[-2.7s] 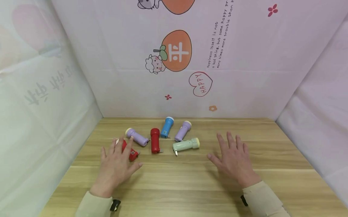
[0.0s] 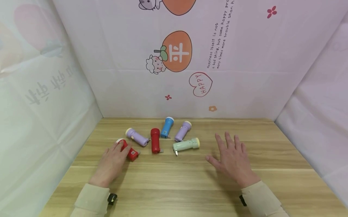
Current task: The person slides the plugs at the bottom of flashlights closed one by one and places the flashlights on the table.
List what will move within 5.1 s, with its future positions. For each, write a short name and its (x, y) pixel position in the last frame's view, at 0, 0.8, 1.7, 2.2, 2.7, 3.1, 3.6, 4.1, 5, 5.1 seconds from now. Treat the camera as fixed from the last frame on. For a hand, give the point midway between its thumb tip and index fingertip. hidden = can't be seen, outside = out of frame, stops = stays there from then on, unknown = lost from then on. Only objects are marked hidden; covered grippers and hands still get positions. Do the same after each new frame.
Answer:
left hand: (130, 151) (132, 152) (135, 152) (134, 153) (134, 153) (134, 153) (133, 154) (133, 156) (134, 161) (134, 161)

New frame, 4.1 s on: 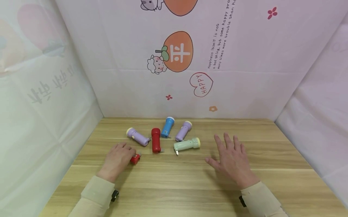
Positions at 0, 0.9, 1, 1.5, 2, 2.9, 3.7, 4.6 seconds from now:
red flashlight with white rim: (128, 154) (128, 156) (128, 156) (128, 156) (129, 157) (132, 157) (137, 156) (145, 157)
left hand: (134, 156) (135, 160) (135, 161) (135, 161) (137, 159) (139, 157) (143, 158) (152, 156)

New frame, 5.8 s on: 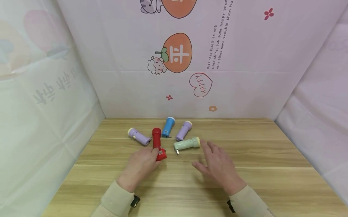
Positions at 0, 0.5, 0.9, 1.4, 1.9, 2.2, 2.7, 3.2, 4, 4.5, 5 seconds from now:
red flashlight with white rim: (154, 158) (159, 158) (162, 159) (165, 159) (168, 160) (169, 160) (171, 161) (172, 161) (174, 162) stops
left hand: (161, 157) (165, 157) (168, 157) (172, 159) (174, 161) (175, 161) (178, 161) (179, 162) stops
right hand: (201, 152) (197, 153) (195, 153) (193, 153) (190, 154) (189, 154) (188, 155) (187, 156) (185, 158) stops

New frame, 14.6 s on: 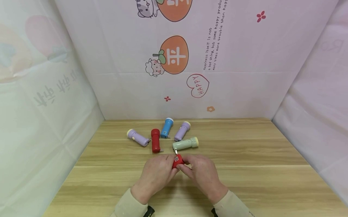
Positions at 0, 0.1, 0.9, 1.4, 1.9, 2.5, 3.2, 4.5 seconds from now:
red flashlight with white rim: (173, 163) (173, 163) (173, 163) (172, 164) (171, 164) (167, 164) (158, 164) (136, 162)
left hand: (180, 164) (180, 164) (180, 164) (179, 165) (178, 165) (176, 162) (166, 164) (144, 162)
right hand: (182, 163) (182, 163) (181, 164) (180, 164) (180, 164) (184, 162) (193, 156) (202, 153)

